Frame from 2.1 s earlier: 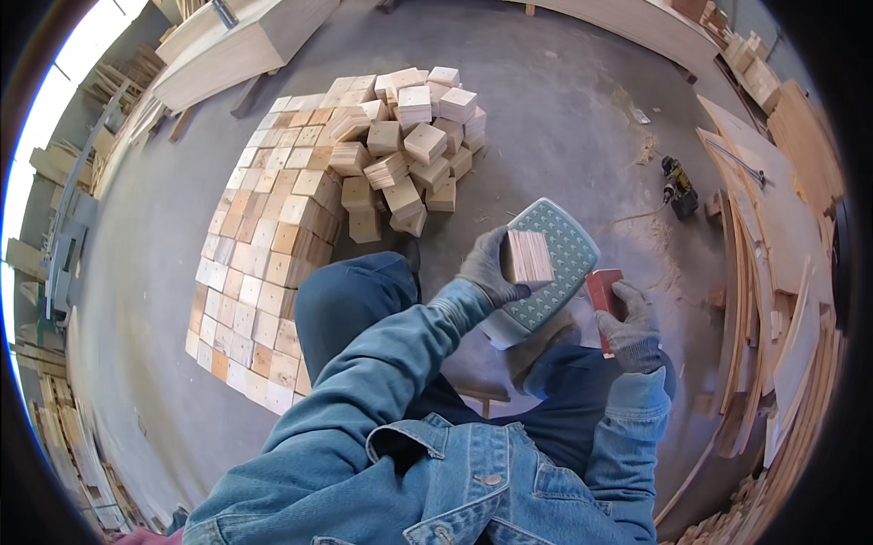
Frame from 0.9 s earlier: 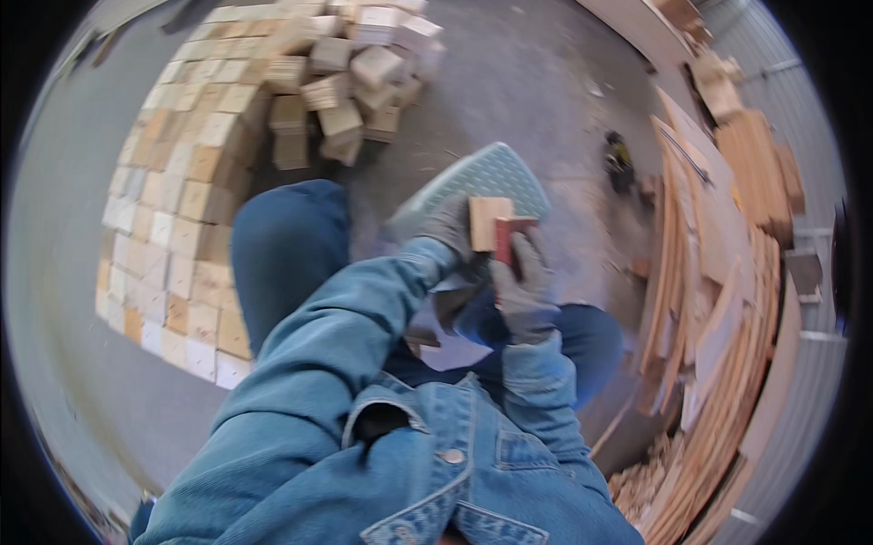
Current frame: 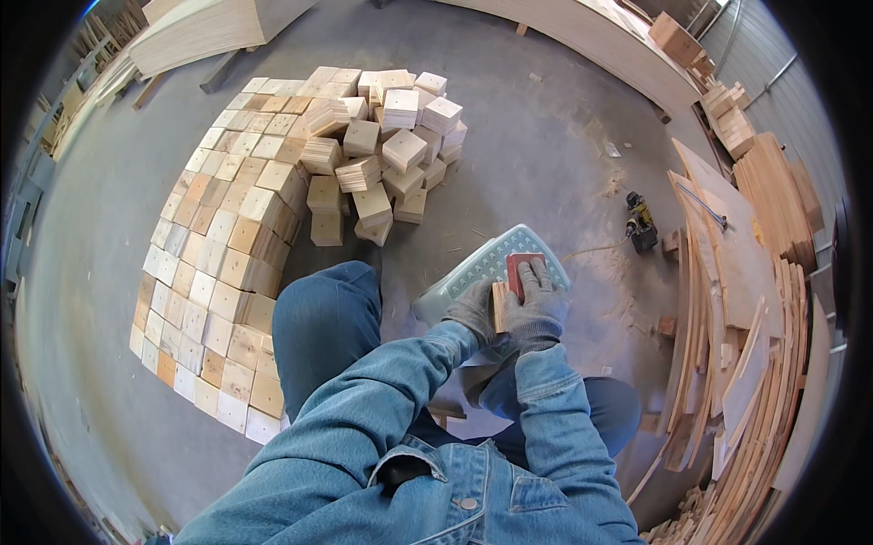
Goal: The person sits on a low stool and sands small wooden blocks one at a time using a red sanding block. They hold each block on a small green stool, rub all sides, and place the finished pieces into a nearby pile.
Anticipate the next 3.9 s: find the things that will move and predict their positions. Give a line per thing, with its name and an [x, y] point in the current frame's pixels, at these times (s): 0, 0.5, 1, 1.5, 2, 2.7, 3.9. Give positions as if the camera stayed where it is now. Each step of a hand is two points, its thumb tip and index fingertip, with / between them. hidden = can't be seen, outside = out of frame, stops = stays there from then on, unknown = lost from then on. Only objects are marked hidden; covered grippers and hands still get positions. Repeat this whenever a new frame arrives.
red sanding block: [525, 274] [502, 332] [508, 283] [507, 285] [509, 344] [518, 316] [518, 286]
right hand: [508, 296]/[522, 265] [490, 361]/[503, 326] [499, 312]/[513, 277] [495, 309]/[506, 276] [499, 369]/[511, 336] [504, 341]/[518, 307] [509, 311]/[519, 279]

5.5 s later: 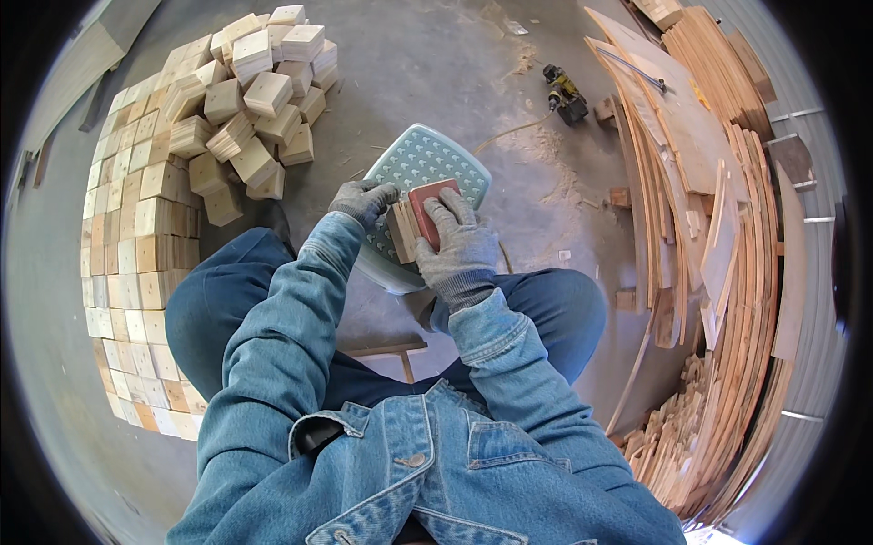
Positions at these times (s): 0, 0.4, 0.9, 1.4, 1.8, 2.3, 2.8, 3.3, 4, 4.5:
left hand: [397, 192]/[393, 199] [395, 196]/[387, 198] [397, 200]/[398, 197] [382, 203]/[389, 194] [394, 203]/[399, 195] [397, 203]/[400, 197] [381, 187]/[386, 182] [396, 201]/[401, 195] [395, 197]/[397, 193] [397, 191]/[398, 189]

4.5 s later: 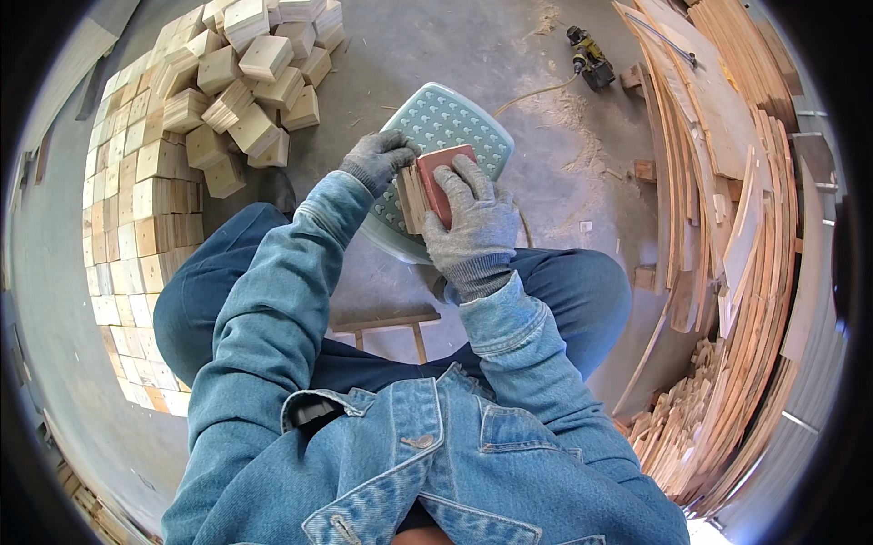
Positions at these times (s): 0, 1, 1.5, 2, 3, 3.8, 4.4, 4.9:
layered wooden block: [413, 199] [413, 196] [412, 196] [408, 193] [397, 194] stops
red sanding block: [445, 176] [444, 175] [446, 174] [442, 171] [431, 172] [425, 167] [422, 161] [428, 159]
thin wood splinter: hidden hidden hidden [385, 157] [366, 134] [393, 86] [528, 218] [528, 218]
left hand: [411, 157]/[411, 155] [382, 134]/[389, 129] [410, 153]/[415, 153] [369, 130]/[373, 128] [365, 134]/[364, 139] [351, 85]/[368, 75] [381, 166]/[379, 158] [413, 227]/[372, 163]
right hand: [435, 217]/[443, 172] [436, 214]/[444, 171] [436, 215]/[445, 171] [435, 211]/[443, 166] [428, 211]/[430, 166] [420, 210]/[423, 164] [416, 205]/[422, 160] [418, 198]/[427, 152]

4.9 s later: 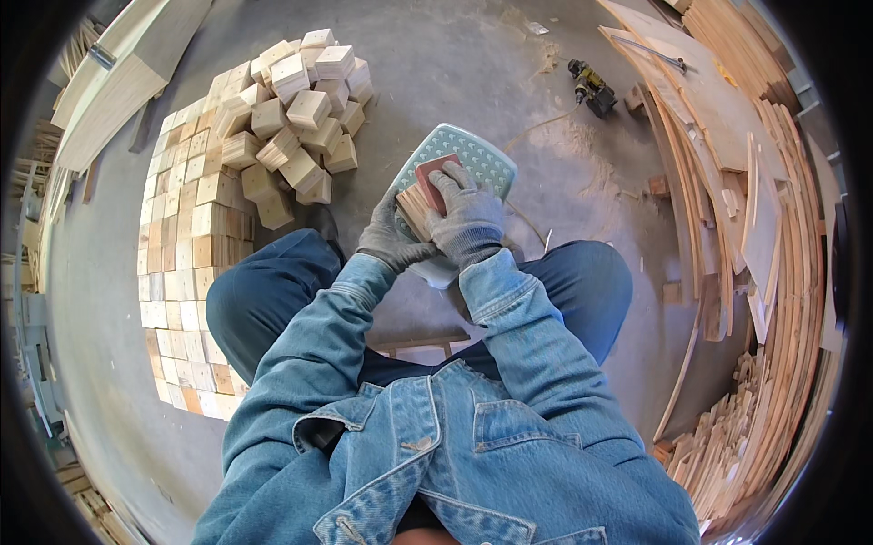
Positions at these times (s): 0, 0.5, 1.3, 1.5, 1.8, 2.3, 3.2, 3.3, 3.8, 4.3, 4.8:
layered wooden block: [416, 211] [437, 204] [447, 205] [440, 199] [434, 214] [450, 206] [447, 209] [452, 208] [458, 207] [450, 208] [441, 218]
red sanding block: [438, 180] [445, 232] [446, 242] [429, 210] [426, 163] [451, 218] [464, 187] [460, 158] [484, 239] [461, 170] [434, 195]
left hand: [430, 237]/[397, 190] [427, 209]/[418, 190] [441, 225]/[417, 190] [443, 231]/[414, 192] [455, 237]/[419, 191] [448, 235]/[416, 192] [453, 236]/[420, 189] stops
right hand: [433, 212]/[437, 174] [441, 270]/[441, 231] [444, 273]/[439, 236] [431, 244]/[425, 207] [422, 194]/[425, 158] [454, 250]/[449, 212] [463, 215]/[463, 180] [460, 185]/[460, 152] [479, 265]/[486, 226] [457, 199]/[459, 164] [439, 225]/[433, 193]

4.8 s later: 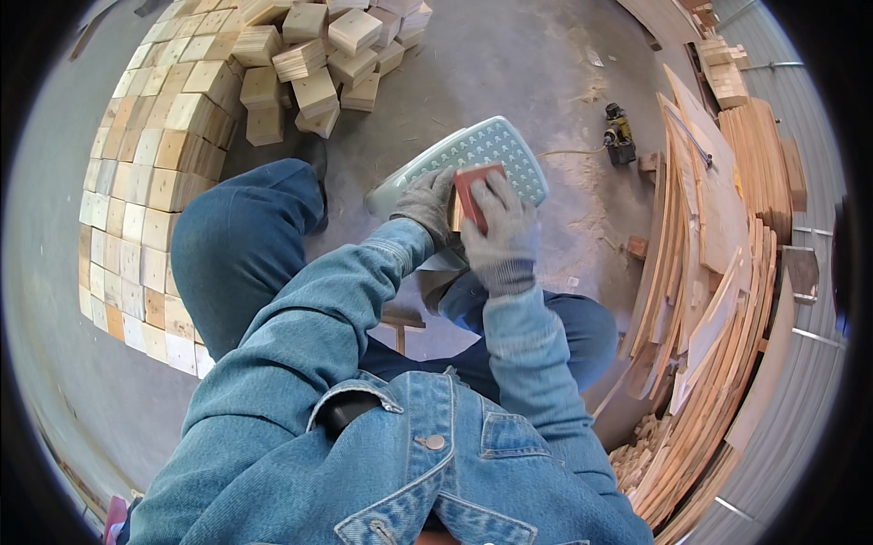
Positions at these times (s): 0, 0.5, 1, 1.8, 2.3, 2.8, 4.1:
layered wooden block: [458, 207] [483, 198] [470, 203] [471, 192] [469, 186] [463, 183] [479, 196]
red sanding block: [479, 191] [477, 239] [494, 158] [507, 202] [510, 214] [529, 221] [504, 246]
left hand: [465, 228]/[453, 170] [463, 217]/[458, 171] [466, 237]/[453, 168] [468, 230]/[453, 171] [456, 229]/[449, 182] [443, 222]/[424, 160] [457, 205]/[456, 163]
right hand: [470, 223]/[479, 188] [465, 275]/[475, 236] [489, 186]/[499, 150] [501, 222]/[511, 190] [499, 239]/[508, 211] [513, 245]/[529, 218] [487, 273]/[504, 241]

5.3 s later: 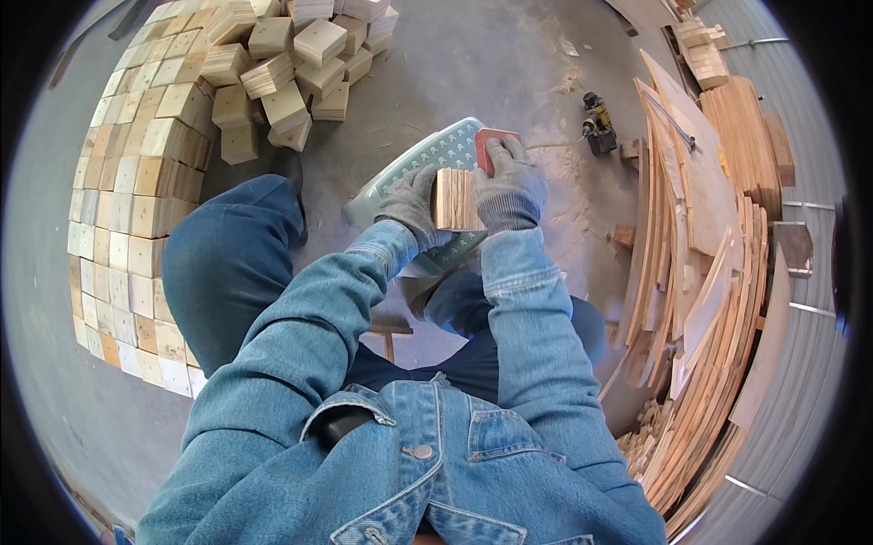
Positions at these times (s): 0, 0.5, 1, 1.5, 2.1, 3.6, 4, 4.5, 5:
red sanding block: [495, 150] [499, 235] [501, 177] [500, 178] [489, 228] [472, 242] [478, 151] [472, 217] [473, 196]
left hand: [448, 232]/[431, 168] [439, 216]/[435, 172] [449, 230]/[435, 171] [449, 229]/[437, 171] [445, 222]/[437, 173] [449, 222]/[438, 171] [454, 230]/[440, 169] [446, 221]/[441, 173] [453, 226]/[443, 172]
right hand: [483, 173]/[495, 146] [481, 259]/[497, 227] [483, 201]/[496, 168] [486, 201]/[496, 171] [472, 252]/[489, 219] [456, 273]/[471, 239] [462, 176]/[478, 147] [464, 253]/[468, 217] [465, 231]/[471, 196]

